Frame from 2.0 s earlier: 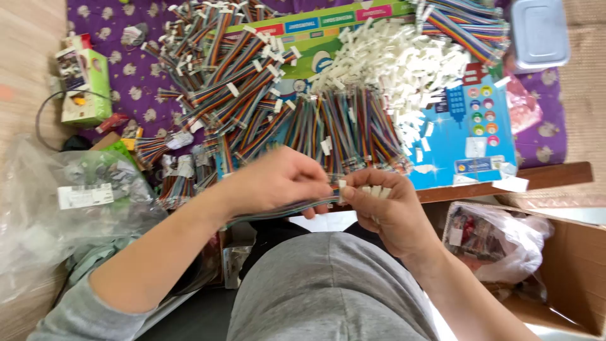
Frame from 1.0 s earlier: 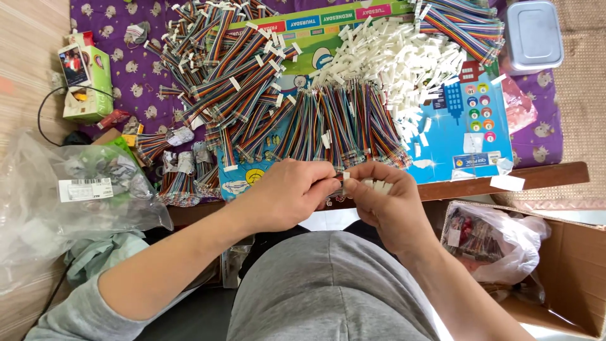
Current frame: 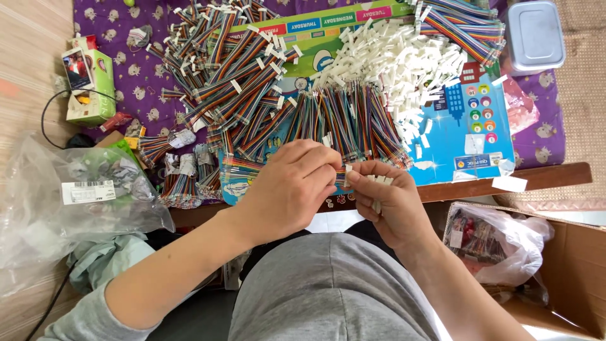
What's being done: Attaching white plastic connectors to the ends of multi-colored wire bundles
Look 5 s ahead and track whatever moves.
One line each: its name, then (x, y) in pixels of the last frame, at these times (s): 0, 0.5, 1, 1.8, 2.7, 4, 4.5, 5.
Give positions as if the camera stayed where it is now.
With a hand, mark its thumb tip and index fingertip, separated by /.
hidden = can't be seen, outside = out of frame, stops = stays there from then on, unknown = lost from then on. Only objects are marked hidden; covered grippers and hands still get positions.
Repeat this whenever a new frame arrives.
multi-colored ribbon wire bundle: (284, 173) (265, 125) hidden hidden hidden hidden hidden hidden
multi-colored ribbon wire bundle: hidden hidden (339, 139) (316, 140) (346, 122) (324, 210) (316, 211) (313, 206)
handful of white plastic connectors: (378, 185) (387, 186) (367, 191) (369, 200) (380, 194) hidden (389, 187) (384, 189)
left hand: (339, 182)/(326, 186) (284, 93)/(282, 95) (338, 168)/(334, 158) (320, 114)/(326, 115) (369, 169)/(380, 173) (349, 165)/(352, 170) (353, 181)/(353, 186) (352, 174)/(351, 179)
right hand: (350, 178)/(348, 177) (382, 153)/(373, 161) (355, 162)/(344, 176) (337, 200)/(336, 205) (358, 174)/(357, 176) (371, 153)/(356, 156) (352, 151)/(342, 150) (368, 144)/(346, 151)

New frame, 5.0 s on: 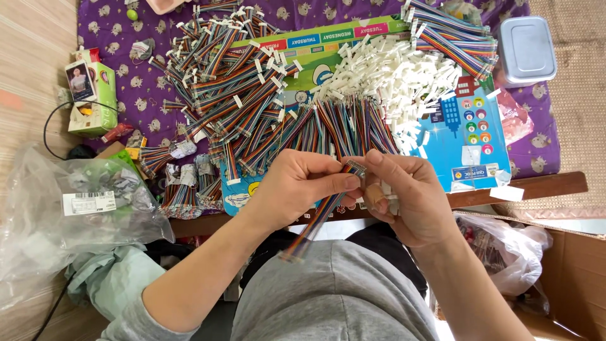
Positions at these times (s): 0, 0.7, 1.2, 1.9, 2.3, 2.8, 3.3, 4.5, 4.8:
multi-colored ribbon wire bundle: (320, 214) (309, 222) (305, 212) (289, 208) stops
handful of white plastic connectors: (389, 197) (383, 193) (373, 207) (391, 208) (391, 204) (384, 193) (383, 193) (382, 198) (375, 202)
left hand: (357, 182)/(357, 188) (350, 207)/(353, 208) (345, 188)/(350, 190) (341, 210)/(338, 212) (338, 210)/(340, 211) (337, 205)/(338, 209) (336, 207)/(337, 210) (338, 204)/(339, 219) (334, 202)/(329, 221)
right hand: (373, 154)/(352, 160) (368, 177)/(361, 168) (351, 184)/(344, 184) (363, 201)/(352, 189) (362, 202)/(353, 191) (352, 201)/(351, 191) (349, 203)/(349, 194) (350, 203)/(351, 195) (342, 202)/(344, 198)

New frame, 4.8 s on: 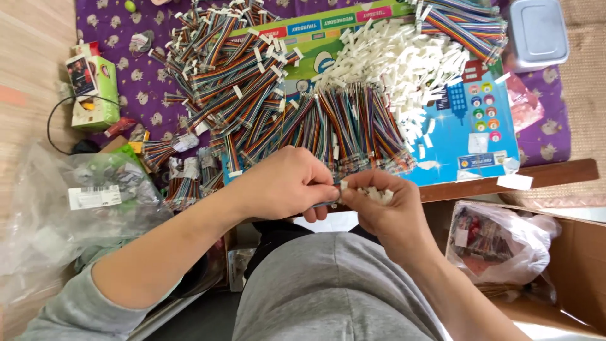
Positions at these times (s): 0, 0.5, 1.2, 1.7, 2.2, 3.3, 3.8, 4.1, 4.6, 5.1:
multi-colored ribbon wire bundle: (289, 202) (291, 195) (292, 205) (295, 200) (291, 196) (288, 181) (237, 89) stops
multi-colored ribbon wire bundle: hidden hidden hidden hidden hidden hidden hidden (351, 131) (338, 131) (316, 180)
handful of white plastic connectors: (378, 194) (379, 191) (380, 195) (383, 193) (377, 191) (382, 188) (403, 185) (382, 182) stops
left hand: (334, 195)/(330, 215) (333, 193)/(324, 214) (322, 185)/(317, 199) (328, 196)/(318, 209) (329, 193)/(315, 202) (342, 186)/(335, 190) (352, 161)/(345, 135) (358, 153)/(346, 149) (359, 161)/(362, 160) (334, 113)/(344, 126)
right hand: (344, 195)/(346, 190) (344, 190)/(344, 183) (347, 198)/(345, 192) (349, 191)/(348, 185) (344, 190)/(343, 185) (351, 182)/(347, 179) (394, 149)/(380, 155) (369, 141)/(361, 153) (353, 175)/(349, 177) (358, 172)/(352, 180)

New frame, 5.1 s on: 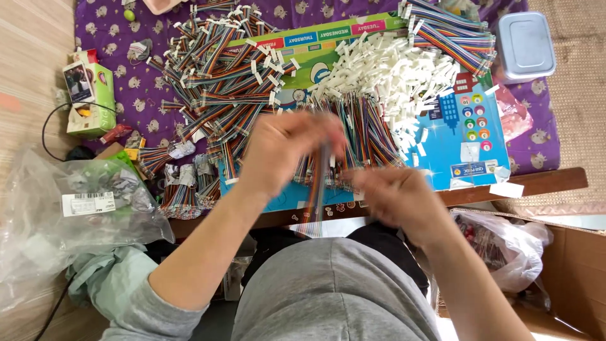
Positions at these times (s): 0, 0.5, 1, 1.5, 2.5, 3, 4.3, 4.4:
multi-colored ribbon wire bundle: (317, 188) (321, 212) (322, 217) (318, 217) (305, 213) (306, 216) (288, 222) (288, 223)
handful of white plastic connectors: (382, 193) (384, 197) (387, 201) (383, 202) (377, 195) (378, 207) (399, 215) (398, 214)
left hand: (335, 123)/(344, 135) (356, 180)/(358, 185) (359, 183)/(362, 190) (353, 181)/(358, 186) (349, 195)/(350, 202) (343, 191)/(346, 196) (337, 223)/(335, 227) (338, 221)/(337, 228)
right hand: (357, 180)/(352, 188) (365, 148)/(357, 162) (367, 152)/(357, 172) (365, 158)/(358, 177) (355, 174)/(349, 162) (351, 184)/(346, 178) (362, 218)/(354, 204) (361, 213)/(353, 202)

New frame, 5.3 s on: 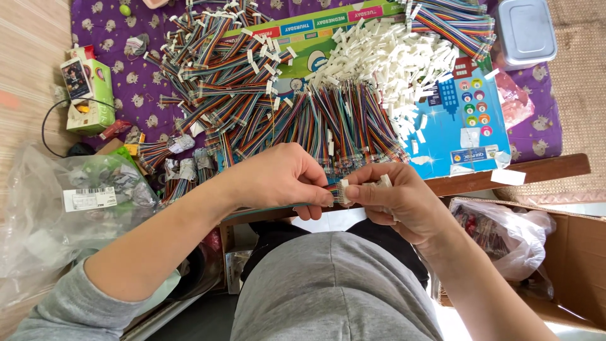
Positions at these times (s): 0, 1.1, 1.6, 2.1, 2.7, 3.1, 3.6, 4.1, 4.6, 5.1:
multi-colored ribbon wire bundle: (281, 206) (289, 187) (262, 136) hidden hidden hidden hidden hidden hidden hidden
multi-colored ribbon wire bundle: hidden hidden hidden (343, 128) (325, 129) (316, 129) (315, 186) (316, 203) (311, 195) (306, 206)
handful of white plastic connectors: (383, 186) (377, 180) (386, 180) (393, 179) (368, 173) (368, 180) (375, 178) (384, 176) (380, 181) (374, 177)
left hand: (330, 203)/(331, 211) (334, 188)/(326, 206) (299, 134)/(306, 138) (351, 154)/(343, 147) (349, 160)/(353, 153) (340, 149)/(346, 147) (340, 132)/(346, 142) (352, 163)/(355, 165) (348, 157)/(355, 160) (347, 189)/(349, 194)
right hand: (348, 195)/(346, 189) (347, 180)/(347, 175) (359, 144)/(356, 151) (378, 143)/(371, 153) (342, 172)/(337, 170) (340, 177)/(339, 181) (357, 147)/(349, 157) (351, 136)/(343, 140) (354, 137)/(343, 145) (358, 160)/(351, 151)

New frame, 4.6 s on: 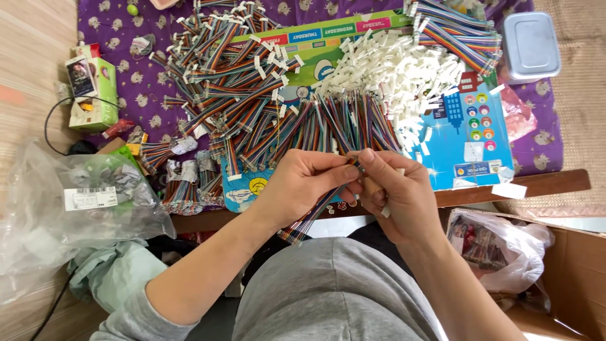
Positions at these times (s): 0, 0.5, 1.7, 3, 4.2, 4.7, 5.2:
multi-colored ribbon wire bundle: (318, 207) (313, 218) (300, 211) (286, 209) (292, 192) (293, 196) (257, 107)
handful of white plastic connectors: (387, 196) (380, 190) (371, 201) (385, 199) (376, 187) (377, 189) (416, 185)
left hand: (357, 171)/(363, 174) (354, 203)/(355, 207) (343, 195)/(347, 197) (333, 207)/(336, 212) (340, 191)/(335, 210) (326, 186)/(325, 205) (297, 98)/(297, 80)
right hand: (363, 151)/(352, 158) (364, 173)/(358, 163) (346, 195)/(342, 182) (352, 203)/(347, 191) (350, 189)/(349, 183) (352, 194)/(350, 187) (427, 144)/(399, 161)

